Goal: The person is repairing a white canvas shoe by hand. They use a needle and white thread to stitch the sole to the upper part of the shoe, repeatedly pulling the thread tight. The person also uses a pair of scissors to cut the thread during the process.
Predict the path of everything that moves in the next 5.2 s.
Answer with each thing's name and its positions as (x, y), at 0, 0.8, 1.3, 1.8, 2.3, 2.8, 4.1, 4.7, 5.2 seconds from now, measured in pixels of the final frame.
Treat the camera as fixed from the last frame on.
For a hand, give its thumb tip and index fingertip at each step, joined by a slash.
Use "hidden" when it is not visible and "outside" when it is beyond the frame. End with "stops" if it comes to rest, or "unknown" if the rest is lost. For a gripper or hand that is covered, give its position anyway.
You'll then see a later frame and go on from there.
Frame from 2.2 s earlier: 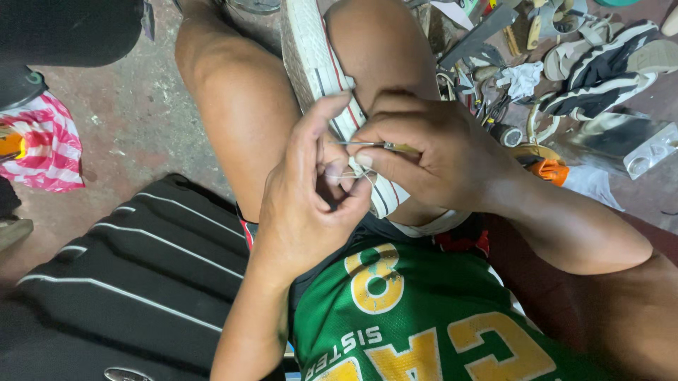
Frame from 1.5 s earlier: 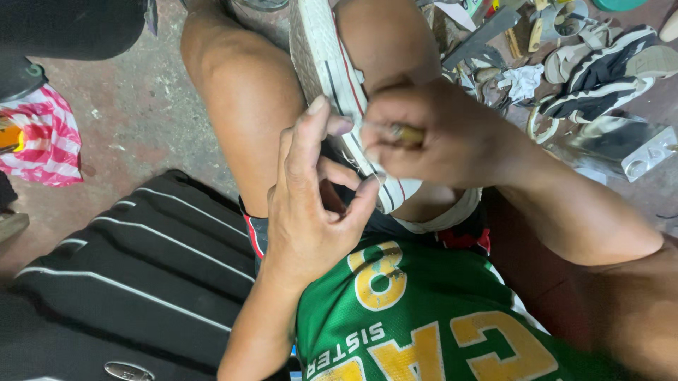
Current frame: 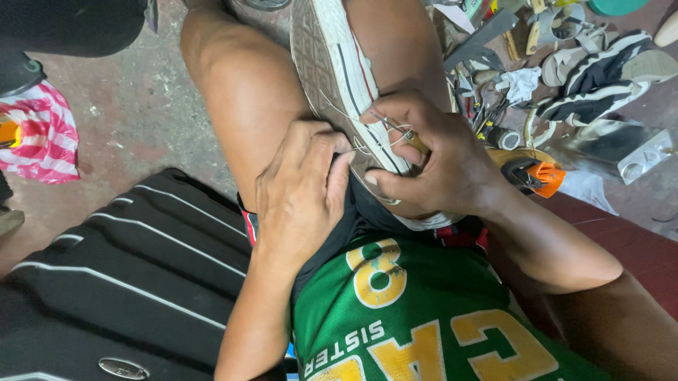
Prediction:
wooden-handled stitching awl: (411, 140) (408, 137) (401, 137) (386, 144) (387, 142) hidden (404, 120) (396, 126) (399, 103)
white thread: (360, 146) (357, 147) (343, 149) (306, 158) (347, 159) (346, 170) (344, 154) (335, 159) (343, 149)
left hand: (348, 154)/(339, 143) (351, 156)/(340, 141) (311, 164)/(310, 163) (254, 154)/(221, 199) (344, 154)/(326, 141) (351, 154)/(329, 152) (356, 161)/(334, 147) (360, 160)/(316, 167) (388, 177)/(326, 149)
right hand: (372, 174)/(375, 114) (372, 174)/(371, 117) (359, 161)/(366, 113) (355, 163)/(354, 127) (353, 173)/(348, 109) (385, 197)/(385, 148) (391, 132)/(394, 139) (368, 133)/(382, 132) (376, 109)/(384, 120)

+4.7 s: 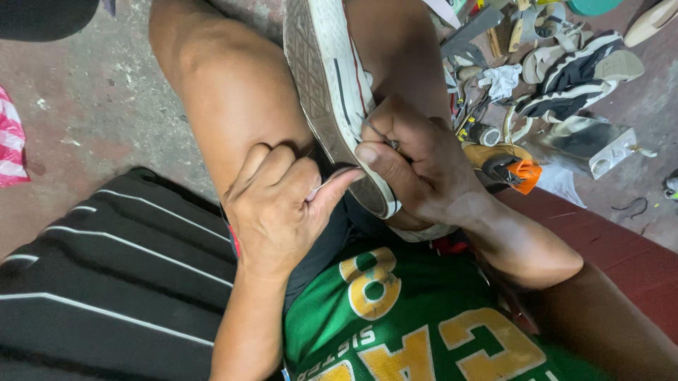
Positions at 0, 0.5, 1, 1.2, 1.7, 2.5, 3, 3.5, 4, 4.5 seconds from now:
white canvas shoe: (331, 95) (332, 99) (340, 93) (349, 96) (345, 98) (342, 91) (339, 95) (344, 92) (337, 100) (333, 104)
wooden-handled stitching awl: (393, 144) (397, 122) (399, 137) (418, 129) (390, 161) (389, 149) (431, 130) (423, 129) (412, 134) (409, 135)
white thread: (331, 178) (339, 169) (341, 170) (338, 161) (343, 161) (348, 160) (351, 158) (355, 159) (346, 160) (333, 166)
left hand: (356, 177)/(310, 187) (386, 195)/(321, 168) (373, 195)/(314, 168) (362, 190)/(319, 156) (374, 190)/(337, 159) (374, 179)/(330, 146) (387, 175)/(335, 144) (389, 170)/(343, 137) (370, 179)/(319, 159) (322, 190)/(301, 161)
right hand: (365, 151)/(379, 150) (374, 129)/(381, 138) (374, 142)/(380, 142) (425, 113)/(411, 120) (408, 193)/(392, 154) (422, 200)/(397, 149) (411, 142)/(410, 134) (392, 147)/(417, 141) (381, 151)/(411, 146) (379, 150)/(397, 142)

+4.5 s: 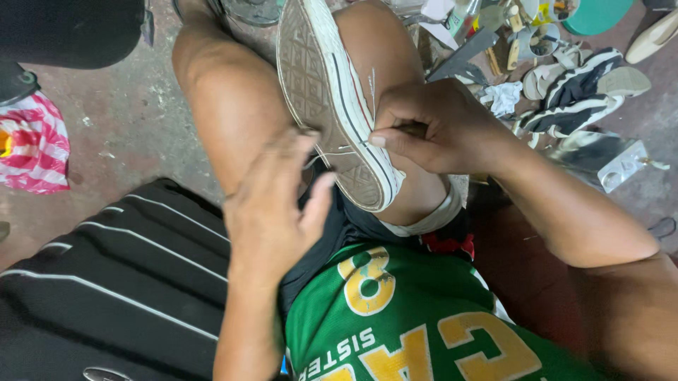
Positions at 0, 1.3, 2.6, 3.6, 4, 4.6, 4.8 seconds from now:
white canvas shoe: (333, 102) (347, 100) (334, 99) (334, 96) (340, 88) (331, 93) (340, 96)
wooden-handled stitching awl: (403, 130) (406, 139) hidden hidden (430, 137) (406, 142) (397, 143)
white thread: (331, 155) (331, 163) (350, 158) (378, 135) (384, 135) (344, 146) (345, 148)
left hand: (320, 178)/(301, 148) (270, 154)/(292, 160) (338, 156)/(327, 139) (371, 164)/(323, 116) (386, 151)/(383, 130) (321, 145)/(307, 140) (318, 151)/(306, 135)
right hand: (375, 143)/(392, 137) (383, 146)/(395, 138) (376, 152)/(408, 138) (414, 148)/(468, 126) (407, 163)/(461, 141) (384, 148)/(368, 129) (381, 152)/(378, 139)

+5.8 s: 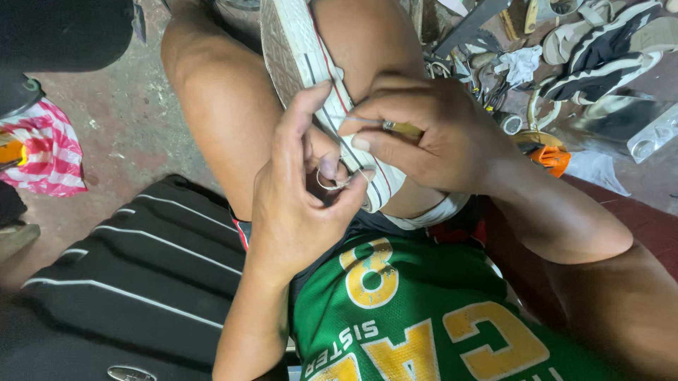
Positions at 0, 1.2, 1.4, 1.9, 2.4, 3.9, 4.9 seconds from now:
wooden-handled stitching awl: (390, 126) (395, 163) (365, 171) (394, 148) (390, 146) (375, 158) (350, 157)
white thread: (333, 184) (344, 168) (356, 170) (339, 153) (295, 177) (316, 183) (317, 175)
left hand: (368, 174)/(317, 91) (357, 176)/(276, 86) (351, 182)/(306, 116) (330, 160)/(317, 150) (261, 189)/(265, 194) (330, 157)/(311, 180) (331, 158)/(313, 171)
right hand: (361, 146)/(353, 128) (407, 165)/(393, 128) (372, 175)/(355, 144) (357, 183)/(352, 132) (353, 178)/(348, 130) (342, 173)/(340, 138) (352, 161)/(350, 152)

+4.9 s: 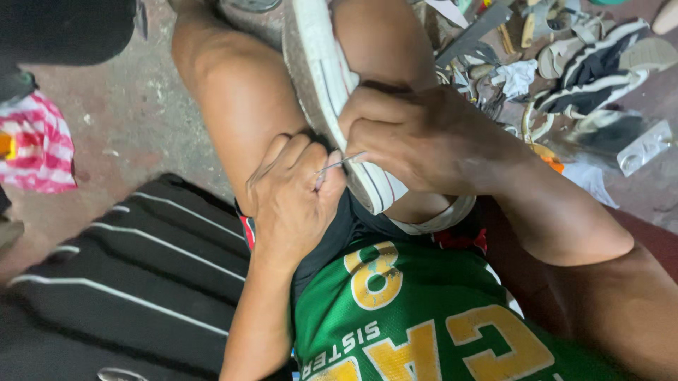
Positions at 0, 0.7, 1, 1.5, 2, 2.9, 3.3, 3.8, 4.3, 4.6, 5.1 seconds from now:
white canvas shoe: (328, 93) (337, 97) (330, 95) (329, 95) (344, 94) (338, 97) (334, 99) (330, 95) (339, 103) (345, 106) (369, 106)
wooden-handled stitching awl: (360, 155) (407, 128) (399, 132) (389, 135) (399, 128) (393, 160) (399, 157) (421, 129) (420, 137) (437, 129) (455, 143)
white thread: (326, 171) (331, 151) (334, 156) (334, 167) (334, 154) (281, 120) (337, 151) (342, 146) (337, 152) (341, 145) (359, 169)
left hand: (341, 155)/(322, 168) (333, 167)/(320, 153) (351, 164)/(323, 145) (361, 165)/(309, 171) (338, 167)/(308, 155) (366, 181)/(328, 151) (369, 175)/(330, 146) (366, 166)/(329, 133) (360, 177)/(322, 144) (300, 152)/(278, 125) (338, 183)/(325, 187)
right hand: (362, 158)/(361, 149) (382, 137)/(391, 131) (375, 139)/(387, 139) (366, 141)/(375, 140) (377, 133)/(386, 143) (416, 166)/(389, 153) (418, 164)/(388, 150) (403, 141)/(394, 139) (396, 153)/(393, 145) (412, 149)/(419, 140) (426, 164)/(432, 152)

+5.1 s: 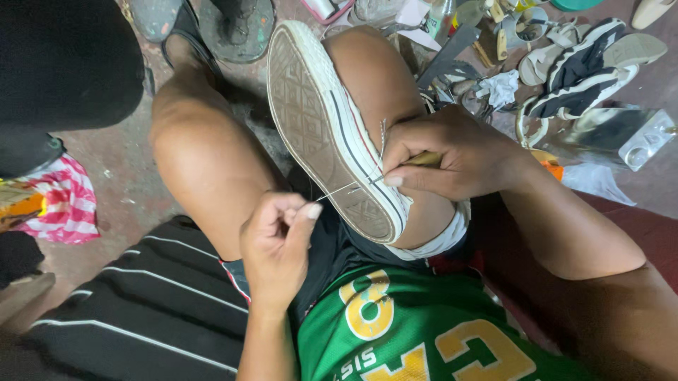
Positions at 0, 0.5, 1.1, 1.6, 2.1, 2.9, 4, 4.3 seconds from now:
white canvas shoe: (333, 135) (312, 139) (306, 137) (301, 135) (293, 134) (289, 135) (295, 135) (294, 137)
wooden-handled stitching awl: (415, 161) (380, 177) (355, 179) (363, 169) (380, 158) (400, 167) (314, 180) (352, 173)
white thread: (335, 192) (319, 192) (324, 192) (328, 186) (332, 185) (346, 177) (307, 198) (307, 195)
left hand: (315, 206)/(304, 211) (292, 196)/(299, 186) (321, 192)/(313, 186) (319, 195)/(304, 183) (356, 209)/(305, 179) (350, 193)/(334, 180) (284, 215)/(271, 188) (286, 205)/(270, 192)
right hand: (392, 183)/(395, 171) (364, 192)/(365, 177) (356, 183)/(367, 172) (355, 188)/(383, 166) (355, 193)/(403, 158) (374, 194)/(417, 168) (342, 183)/(316, 178) (351, 183)/(346, 173)

